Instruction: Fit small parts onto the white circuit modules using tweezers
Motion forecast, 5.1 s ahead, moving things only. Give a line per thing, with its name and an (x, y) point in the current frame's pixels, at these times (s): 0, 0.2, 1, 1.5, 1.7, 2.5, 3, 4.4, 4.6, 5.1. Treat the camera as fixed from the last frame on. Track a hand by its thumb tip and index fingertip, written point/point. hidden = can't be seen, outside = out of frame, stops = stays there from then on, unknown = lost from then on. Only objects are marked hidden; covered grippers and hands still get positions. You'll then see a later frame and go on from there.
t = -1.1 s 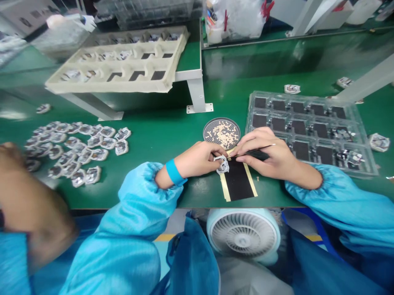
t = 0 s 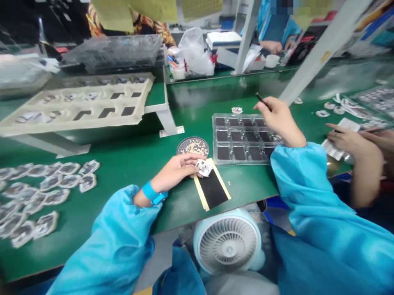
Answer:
white circuit module: (204, 168) (204, 167) (201, 165) (193, 152) (195, 152) (196, 151) (198, 154) (192, 154) (158, 140) hidden
black tweezers: (263, 102) (284, 124) (248, 133) (214, 142) (213, 144) (214, 143) (212, 145) (211, 146) (206, 141) (230, 130)
small dark circuit board: hidden hidden hidden (197, 151) (197, 153) (198, 151) (199, 154) (193, 153) (159, 139) hidden
left hand: (201, 170)/(206, 159) (204, 169)/(204, 159) (203, 165)/(203, 157) (185, 147)/(192, 144) (191, 153)/(195, 144) (200, 159)/(195, 144) (202, 160)/(199, 148) (187, 154)/(191, 148) (156, 140)/(158, 135) (166, 136)/(168, 140)
right hand: (259, 105)/(258, 112) (275, 130)/(280, 130) unknown

